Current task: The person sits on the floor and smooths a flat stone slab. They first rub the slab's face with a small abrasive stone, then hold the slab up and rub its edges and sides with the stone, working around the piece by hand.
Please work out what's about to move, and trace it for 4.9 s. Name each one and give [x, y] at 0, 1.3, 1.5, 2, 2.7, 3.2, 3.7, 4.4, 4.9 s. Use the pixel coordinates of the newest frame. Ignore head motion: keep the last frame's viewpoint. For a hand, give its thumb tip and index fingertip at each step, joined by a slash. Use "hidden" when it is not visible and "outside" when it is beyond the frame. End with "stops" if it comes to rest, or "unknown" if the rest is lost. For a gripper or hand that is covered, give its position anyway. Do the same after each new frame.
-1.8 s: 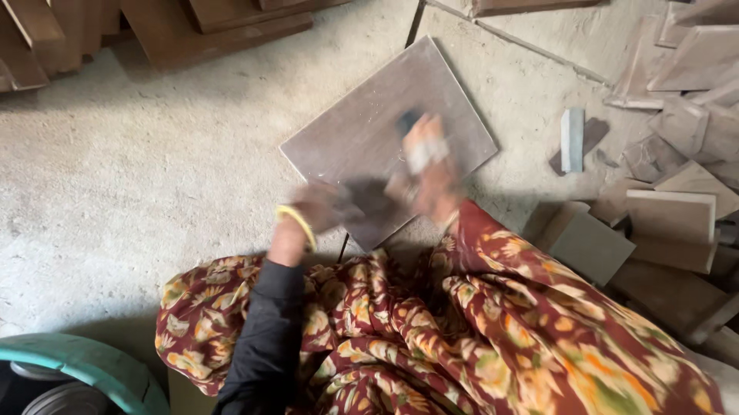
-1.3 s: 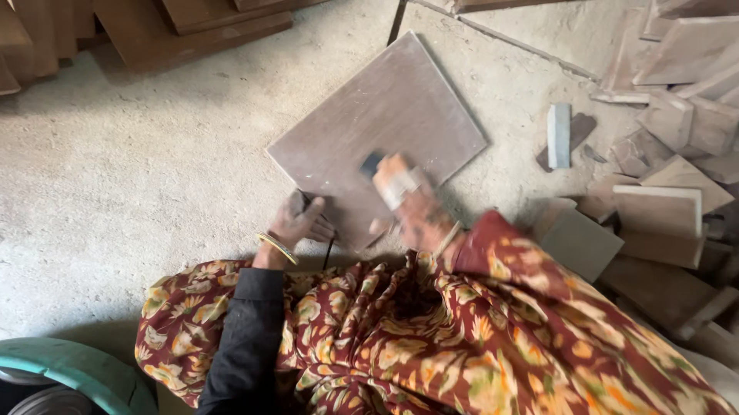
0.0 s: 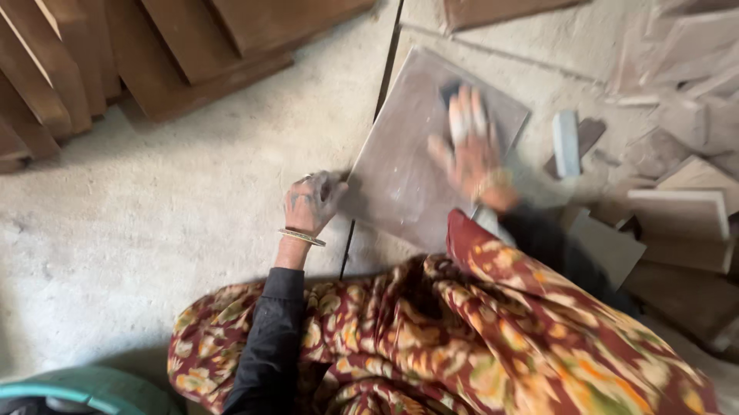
grey-brown rectangular stone slab: [430, 150] [396, 169] [396, 169] [396, 169] [396, 169] [396, 169] [410, 172] [408, 177] [408, 178]
small dark abrasive stone: [456, 99] [421, 190] [421, 190] [421, 190] [421, 190] [384, 189] [366, 169] hidden hidden
left hand: [349, 180]/[344, 168] [349, 193]/[338, 191] [413, 231]/[417, 207] [451, 276]/[442, 232] [439, 289]/[416, 265] [286, 161]/[282, 154] [349, 195]/[336, 172] [353, 214]/[344, 215] [354, 217]/[345, 218]
right hand: [421, 153]/[449, 109] [440, 182]/[442, 167] [514, 182]/[511, 163] [593, 199]/[589, 183] [614, 199]/[593, 161] [386, 210]/[387, 164] [358, 183]/[360, 145] [376, 107]/[386, 77] [368, 93]/[374, 63]

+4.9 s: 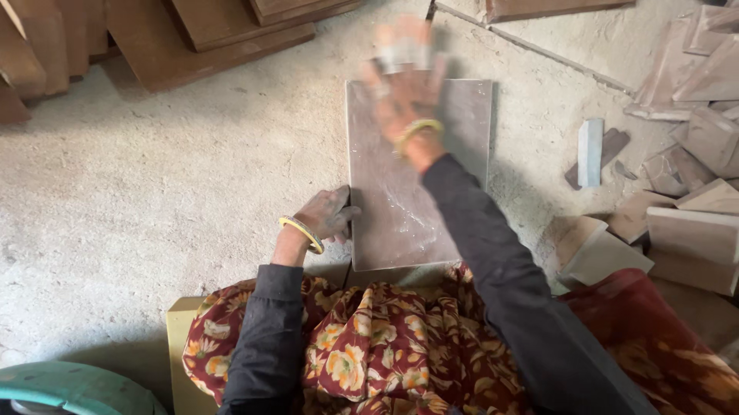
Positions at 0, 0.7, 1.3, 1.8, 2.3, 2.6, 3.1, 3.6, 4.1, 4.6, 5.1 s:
left hand: [357, 209]/[346, 209] [360, 209]/[347, 206] [362, 208]/[346, 203] [368, 202]/[353, 202] [290, 148]/[289, 140] [279, 145]/[275, 132] [283, 141]/[280, 127] [284, 141]/[283, 128] [302, 153]/[292, 140] [307, 153]/[297, 139] [283, 148]/[275, 130]
right hand: [384, 77]/[392, 44] [457, 74]/[472, 40] [467, 86]/[481, 58] [370, 87]/[367, 46] [372, 138]/[354, 114] [351, 201]/[338, 161] [337, 130]/[343, 86] [420, 154]/[423, 108] [432, 179]/[435, 134] [434, 127]/[442, 88] [382, 88]/[395, 44]

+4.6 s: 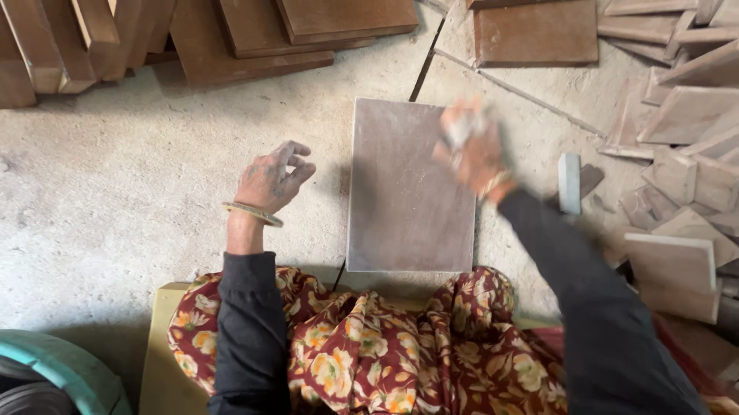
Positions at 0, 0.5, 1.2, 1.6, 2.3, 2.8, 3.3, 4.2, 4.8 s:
small dark abrasive stone: hidden [417, 100] [374, 122] [350, 134] [417, 119] [463, 109] [340, 196] [358, 262] hidden
left hand: [313, 167]/[306, 156] [293, 158]/[288, 143] [215, 133]/[205, 122] [227, 146]/[216, 131] [257, 147]/[244, 131] [260, 148]/[249, 130] [261, 138]/[252, 121] [258, 148]/[251, 130] [272, 159]/[264, 139]
right hand: [430, 158]/[439, 126] [386, 118]/[400, 85] [352, 223]/[344, 185] [332, 147]/[330, 108] [381, 101]/[412, 76] [441, 100]/[473, 76] [336, 214]/[325, 184] [363, 283]/[356, 239] [413, 193]/[418, 146]

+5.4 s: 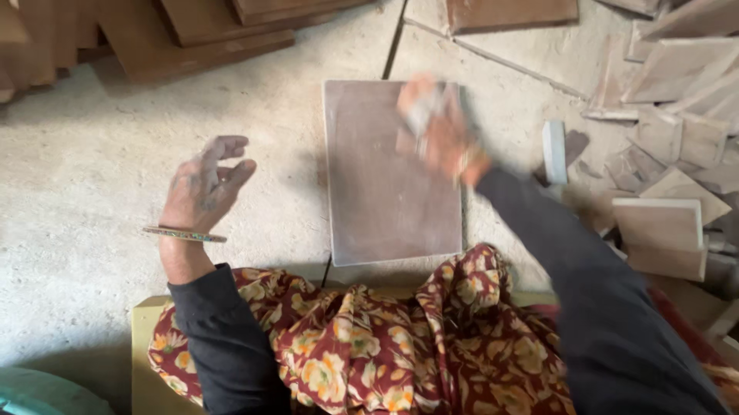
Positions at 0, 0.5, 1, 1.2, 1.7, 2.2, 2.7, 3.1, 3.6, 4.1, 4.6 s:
small dark abrasive stone: hidden hidden [347, 260] [330, 107] [320, 110] [390, 100] [454, 90] [319, 84] [325, 85] [330, 86] [335, 87]
left hand: [254, 162]/[241, 139] [256, 160]/[243, 138] [257, 169]/[245, 147] [252, 168]/[237, 146] [263, 172]/[251, 151] [272, 167]/[261, 143] [272, 172]/[262, 148] [278, 163]/[266, 139] [286, 159]/[281, 140] [334, 121]/[322, 87] [226, 80]/[249, 70]
right hand: [393, 149]/[395, 100] [328, 116]/[321, 76] [349, 267]/[318, 237] [319, 117]/[303, 76] [305, 132]/[299, 92] [388, 82]/[423, 49] [435, 84]/[466, 57] [301, 90]/[317, 46] [355, 142]/[353, 101] [407, 155]/[414, 113] [321, 111]/[331, 65]

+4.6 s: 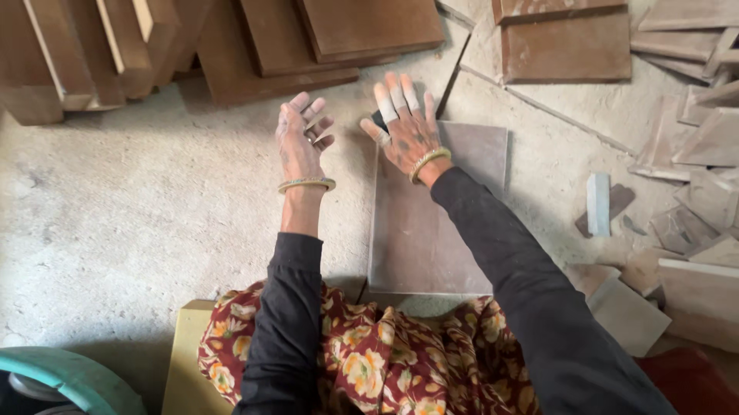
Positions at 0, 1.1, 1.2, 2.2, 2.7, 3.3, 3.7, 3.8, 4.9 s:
grey-brown rectangular stone slab: [439, 207] [439, 207] [439, 207] [439, 207] [439, 207] [434, 215] [433, 220] [453, 231] [420, 260]
small dark abrasive stone: [385, 119] hidden hidden hidden hidden hidden [501, 192] [525, 195] [345, 169]
left hand: [287, 105]/[307, 97] [269, 105]/[300, 99] [266, 106]/[297, 100] [288, 104]/[316, 103] [324, 117]/[338, 110] [395, 135]/[368, 113] [401, 143]/[385, 137] [410, 152]/[396, 136] [383, 177]/[372, 124]
right hand: [368, 140]/[383, 98] [359, 186]/[382, 138] [355, 158]/[384, 112] [356, 158]/[386, 116] [357, 158]/[378, 113] [475, 175]/[505, 152] [492, 177]/[500, 151] [520, 173]/[526, 145] [377, 208]/[347, 152]

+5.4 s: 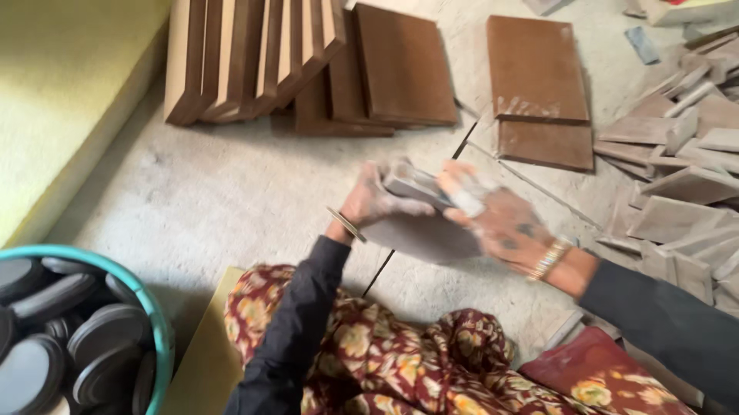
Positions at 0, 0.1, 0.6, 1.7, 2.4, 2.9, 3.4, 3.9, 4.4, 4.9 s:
grey-brown rectangular stone slab: [430, 219] [438, 227] [454, 230] [457, 229] [470, 226] [473, 231] [465, 234] [464, 238] [468, 239] [474, 238]
small dark abrasive stone: [445, 190] [422, 192] [433, 182] hidden [522, 225] [494, 225] [471, 216] [471, 215] [452, 218] [491, 236]
left hand: [428, 211]/[422, 172] [444, 215]/[437, 178] [458, 211]/[457, 172] [441, 220]/[430, 193] [453, 215]/[445, 187] [465, 231]/[463, 202] [471, 237]/[470, 205] [473, 240]/[474, 210] [453, 233]/[448, 205] [454, 240]/[443, 207]
right hand: [453, 218]/[439, 179] [441, 213]/[433, 169] [455, 206]/[450, 169] [489, 223]/[481, 193] [508, 231]/[514, 195] [486, 237]/[491, 196] [479, 239]/[479, 198] [481, 243]/[485, 202] [484, 236]/[477, 206] [498, 249]/[502, 220]

